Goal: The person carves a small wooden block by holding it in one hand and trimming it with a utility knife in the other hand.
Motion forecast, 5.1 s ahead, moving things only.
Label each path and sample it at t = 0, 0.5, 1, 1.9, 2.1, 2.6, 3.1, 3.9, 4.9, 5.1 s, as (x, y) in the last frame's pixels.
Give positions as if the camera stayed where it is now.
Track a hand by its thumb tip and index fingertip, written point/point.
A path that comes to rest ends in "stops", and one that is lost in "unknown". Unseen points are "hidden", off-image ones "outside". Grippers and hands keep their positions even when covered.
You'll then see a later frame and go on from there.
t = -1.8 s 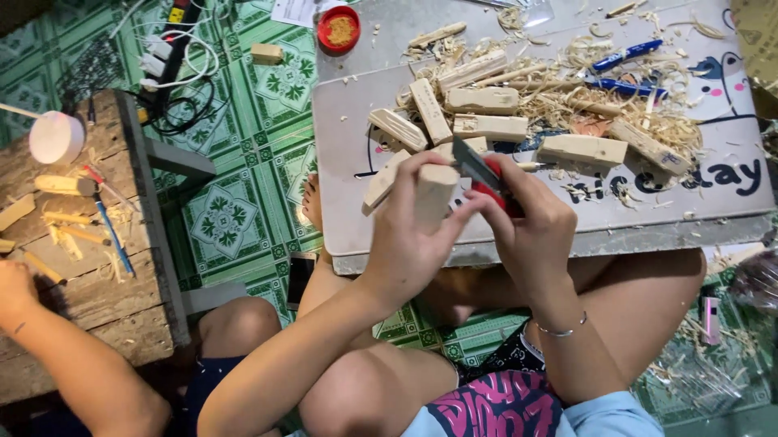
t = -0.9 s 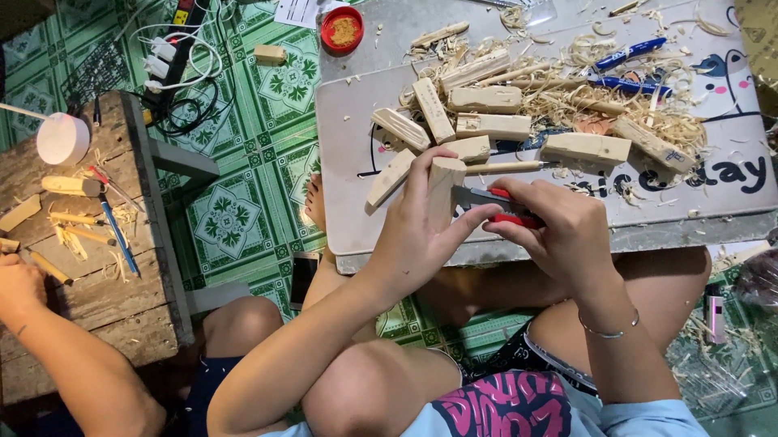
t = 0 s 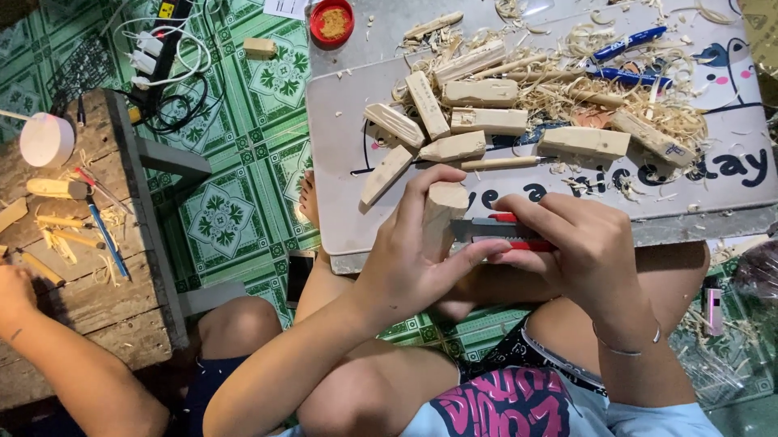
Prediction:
pale wooden block: (442, 216) (440, 220) (445, 225) (434, 235) (433, 238) (438, 232) (439, 230) (446, 235) (441, 216) (435, 210)
red utility knife: (504, 232) (504, 240) (509, 245) (516, 235) (507, 248) (510, 247) (509, 237) (514, 254) (510, 226) (504, 215)
left hand: (493, 253)/(457, 174) (492, 261)/(448, 171) (493, 265)/(460, 182) (505, 279)/(450, 192) (501, 278)/(449, 190) (497, 265)/(457, 190) (496, 253)/(455, 192) (501, 279)/(466, 192) (493, 243)/(466, 185) (488, 226)/(454, 176)
right hand: (490, 250)/(503, 200) (493, 255)/(504, 203) (493, 257)/(507, 207) (486, 256)/(507, 200) (495, 273)/(501, 212) (500, 260)/(505, 207) (497, 245)/(511, 197) (504, 272)/(508, 221) (500, 228)/(511, 187) (484, 230)/(499, 177)

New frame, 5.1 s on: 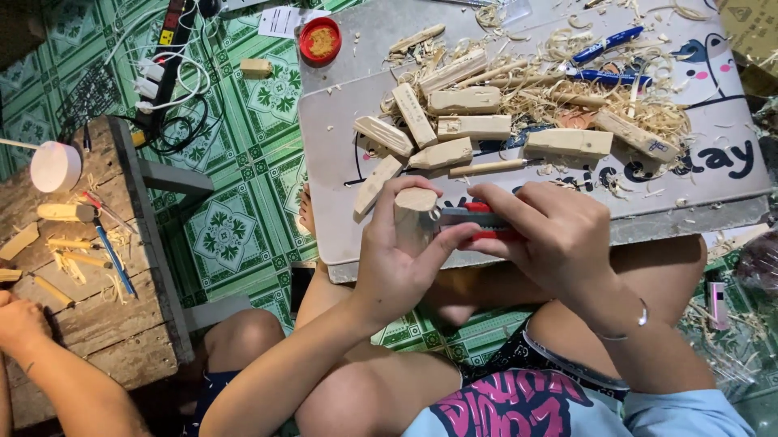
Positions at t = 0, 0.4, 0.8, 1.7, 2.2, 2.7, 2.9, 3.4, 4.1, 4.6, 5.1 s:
pale wooden block: (415, 218) (418, 203) (426, 201) (432, 209) (421, 198) (432, 207) (434, 208) (435, 206) (425, 203) (426, 205) (430, 209)
red utility knife: (484, 221) (480, 198) (488, 208) (487, 200) (517, 194) (498, 213) (500, 215) (497, 212) (487, 206) (494, 209) (499, 219)
left hand: (467, 232)/(431, 186) (473, 226)/(433, 171) (476, 226)/(440, 166) (473, 216)/(439, 180) (482, 224)/(427, 164) (482, 236)/(442, 170) (483, 239)/(445, 171) (481, 231)/(444, 178) (469, 213)/(436, 177) (477, 228)/(438, 173) (481, 239)/(443, 174)
right hand: (466, 236)/(477, 185) (470, 223)/(466, 178) (481, 227)/(480, 181) (473, 219)/(480, 178) (501, 213)/(506, 168) (487, 236)/(486, 187) (492, 233)/(492, 185) (487, 233)/(487, 182) (468, 221)/(479, 181) (481, 234)/(484, 187) (489, 245)/(487, 197)

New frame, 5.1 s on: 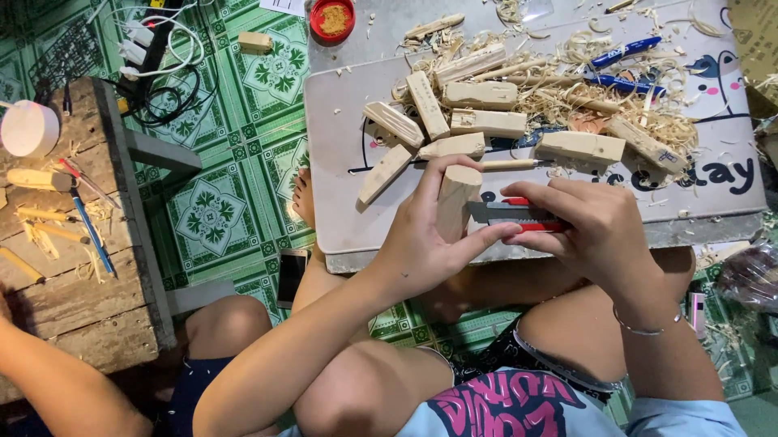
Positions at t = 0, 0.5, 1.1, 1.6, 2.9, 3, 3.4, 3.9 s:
pale wooden block: (456, 200) (458, 202) (452, 196) (448, 190) (450, 224) (451, 225) (445, 217) (453, 252)
red utility knife: (519, 216) (518, 217) (509, 209) (498, 202) (500, 244) (503, 245) (535, 245) (520, 275)
left hand: (506, 235)/(474, 165) (506, 237)/(475, 165) (498, 224)/(466, 167) (492, 204)/(465, 163) (483, 259)/(469, 207) (484, 262)/(470, 208) (481, 247)/(479, 182) (489, 309)/(482, 205)
right hand: (507, 242)/(509, 193) (505, 241)/(509, 195) (490, 227)/(502, 184) (478, 219)/(492, 178) (496, 260)/(489, 227) (497, 262)/(491, 229) (521, 263)/(522, 222) (501, 297)/(522, 255)

